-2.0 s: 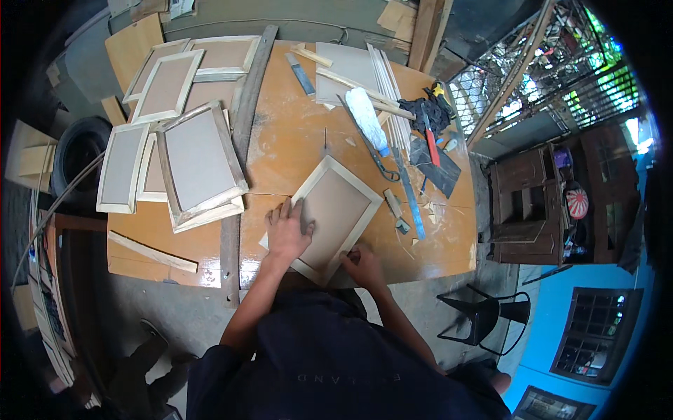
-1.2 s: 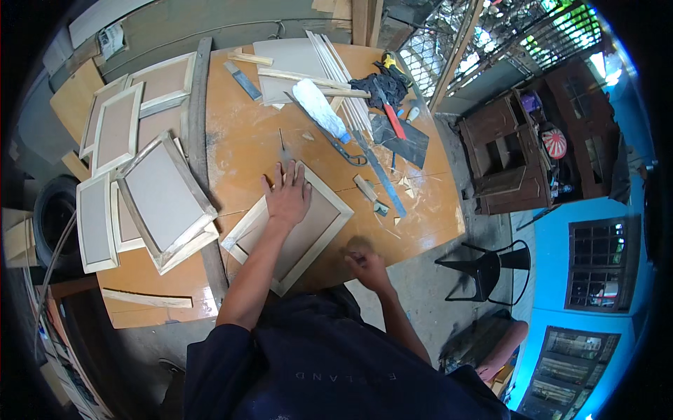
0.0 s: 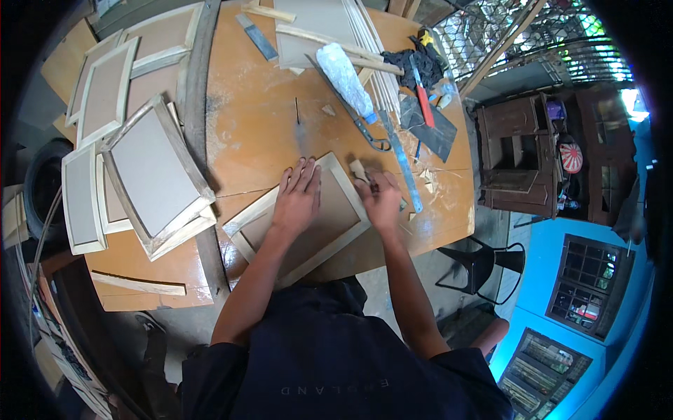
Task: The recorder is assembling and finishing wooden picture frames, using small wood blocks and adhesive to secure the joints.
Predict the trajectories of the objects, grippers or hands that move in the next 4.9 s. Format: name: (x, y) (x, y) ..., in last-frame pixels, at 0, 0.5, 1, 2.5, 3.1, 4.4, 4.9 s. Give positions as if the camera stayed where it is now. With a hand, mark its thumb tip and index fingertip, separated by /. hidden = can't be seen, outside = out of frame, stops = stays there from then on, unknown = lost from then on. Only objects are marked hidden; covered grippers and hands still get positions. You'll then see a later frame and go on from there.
small wood sanding block with dark sandpaper: (363, 176) (342, 178) (327, 166) (328, 151) (330, 155) (327, 151) (336, 181)
left hand: (317, 189)/(316, 165) (310, 180)/(310, 175) (309, 181)/(307, 171) (310, 180)/(307, 172) (311, 182)/(308, 174) (312, 183)/(309, 175) (307, 183)/(303, 171)
right hand: (359, 184)/(367, 171) (343, 188)/(345, 175) (330, 177)/(329, 163) (331, 164)/(333, 154) (332, 167)/(335, 154) (330, 165)/(333, 154) (335, 188)/(338, 177)

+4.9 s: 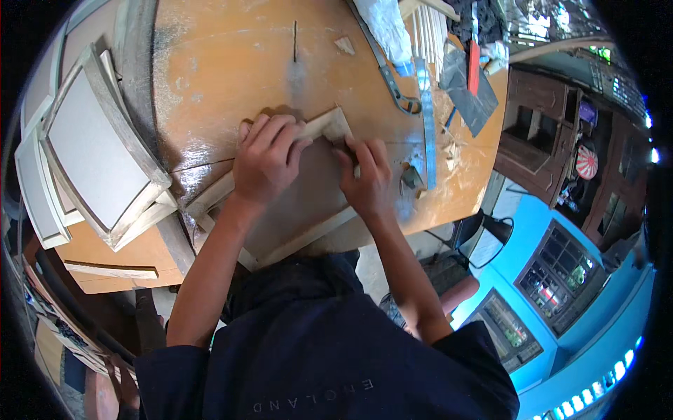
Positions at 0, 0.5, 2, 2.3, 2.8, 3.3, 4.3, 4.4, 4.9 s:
small wood sanding block with dark sandpaper: (344, 147) (337, 102) (349, 142) (347, 142) (339, 111) (343, 122) (342, 100) (343, 111) (389, 102)
right hand: (339, 149)/(346, 137) (337, 119)/(345, 106) (340, 131)/(349, 123) (341, 134)/(348, 123) (338, 125)/(344, 114) (339, 126)/(348, 117) (340, 107)/(351, 99) (339, 120)/(351, 116) (386, 107)/(397, 102)

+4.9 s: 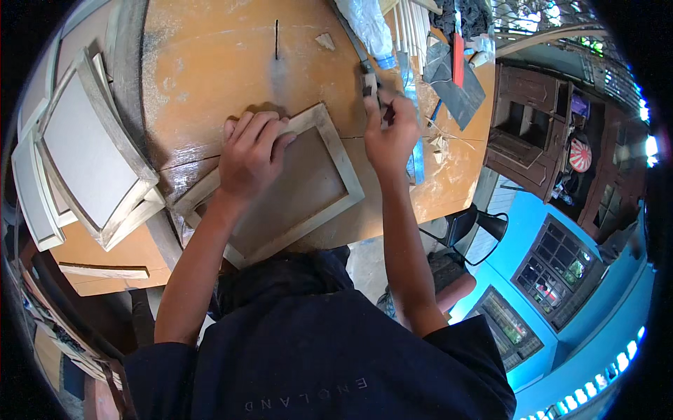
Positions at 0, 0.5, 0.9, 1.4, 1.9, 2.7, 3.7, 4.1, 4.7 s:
small wood sanding block with dark sandpaper: (372, 97) (383, 136) (383, 156) (386, 186) (395, 191) (392, 163) (400, 158) (402, 161) (377, 157)
left hand: (288, 135)/(283, 123) (301, 127)/(295, 107) (323, 109)/(319, 98) (300, 83)/(308, 70) (250, 132)/(253, 132) (315, 112)/(296, 90) (307, 76)/(287, 87) (324, 109)/(313, 108) (273, 155)/(266, 163)
right hand: (369, 101)/(380, 96) (384, 138)/(380, 134) (402, 154)/(384, 143) (406, 185)/(385, 173) (409, 196)/(398, 178) (402, 163)/(393, 159) (412, 157)/(403, 150) (414, 160)/(404, 151) (379, 158)/(376, 150)

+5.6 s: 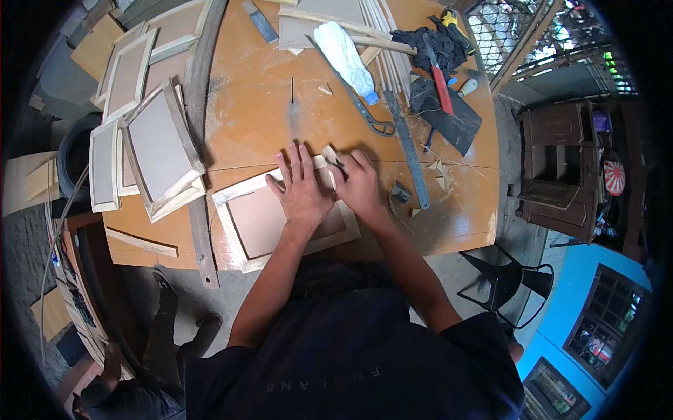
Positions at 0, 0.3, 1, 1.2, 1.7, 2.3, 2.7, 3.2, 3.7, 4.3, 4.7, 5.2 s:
small wood sanding block with dark sandpaper: (335, 162) (327, 154) (328, 155) (339, 183) (385, 174) (364, 178) (329, 158) (341, 180) (328, 148) (330, 152) (334, 152) (339, 174)
left hand: (333, 194)/(300, 144) (334, 193)/(305, 146) (331, 186)/(308, 142) (329, 194)/(299, 151) (341, 198)/(300, 153) (338, 198)/(306, 158) (332, 199)/(318, 166) stops
right hand: (334, 169)/(340, 159) (329, 162)/(332, 150) (329, 159)/(331, 151) (338, 182)/(340, 171) (376, 181)/(383, 172) (362, 184)/(369, 174) (328, 164)/(333, 153) (337, 178)/(340, 168) (328, 154)/(331, 144) (329, 159)/(334, 152) (334, 159)/(339, 153) (334, 175)/(341, 168)

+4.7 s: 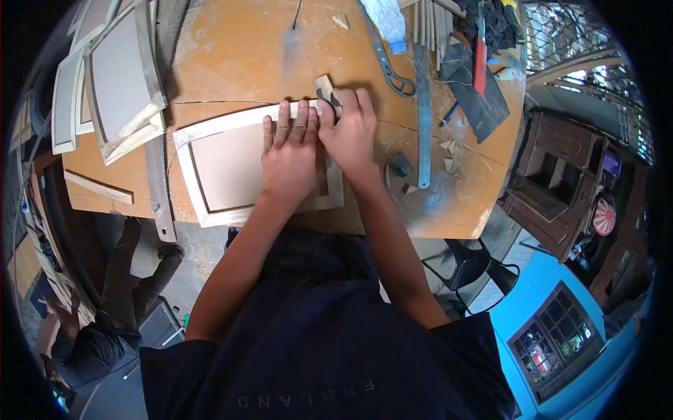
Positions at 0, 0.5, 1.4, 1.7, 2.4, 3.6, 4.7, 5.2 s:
pale wooden picture frame with brown backing: (261, 164) (256, 165) (259, 159) (261, 158) (259, 161) (263, 153) (302, 142) (316, 153)
small wood sanding block with dark sandpaper: (329, 97) (330, 126) (368, 69) (386, 131) (391, 146) (376, 143) hidden hidden
left hand: (315, 148)/(313, 110) (312, 149)/(308, 111) (325, 145)/(308, 110) (324, 146)/(313, 92) (326, 151)/(326, 119) (298, 120)/(295, 98) (192, 161)/(179, 147) (228, 118)/(231, 106)
right hand: (327, 105)/(336, 99) (323, 125)/(335, 118) (360, 75)/(371, 72) (383, 137)/(392, 135) (383, 150)/(397, 146) (335, 153)/(345, 140) (367, 150)/(371, 142) (386, 161)/(391, 155)

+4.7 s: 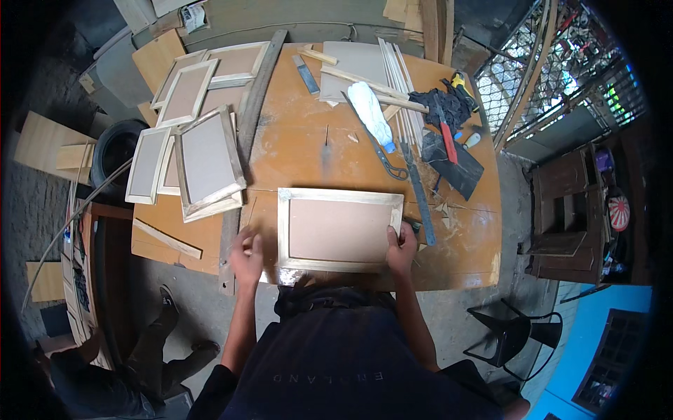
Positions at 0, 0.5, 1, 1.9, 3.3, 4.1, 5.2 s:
pale wooden picture frame with brown backing: (340, 230) (352, 233) (366, 230) (367, 229) (254, 90) (247, 67) (245, 73)
dark wooden picture frame with grey backing: (208, 160) (208, 160) (208, 160) (208, 160) (208, 160) (209, 159) (224, 159)
left hand: (258, 235)/(248, 225) (288, 204)/(289, 199) (291, 201)/(291, 194) (310, 226)/(311, 216) (238, 217)/(245, 215) (207, 224)/(210, 222) (201, 190)/(201, 189)
right hand: (387, 229)/(390, 224) (402, 234)/(405, 229) (424, 241)/(429, 236) (425, 235)/(431, 235) (319, 117)/(320, 111) (292, 78)/(289, 80) (256, 155)/(273, 150)

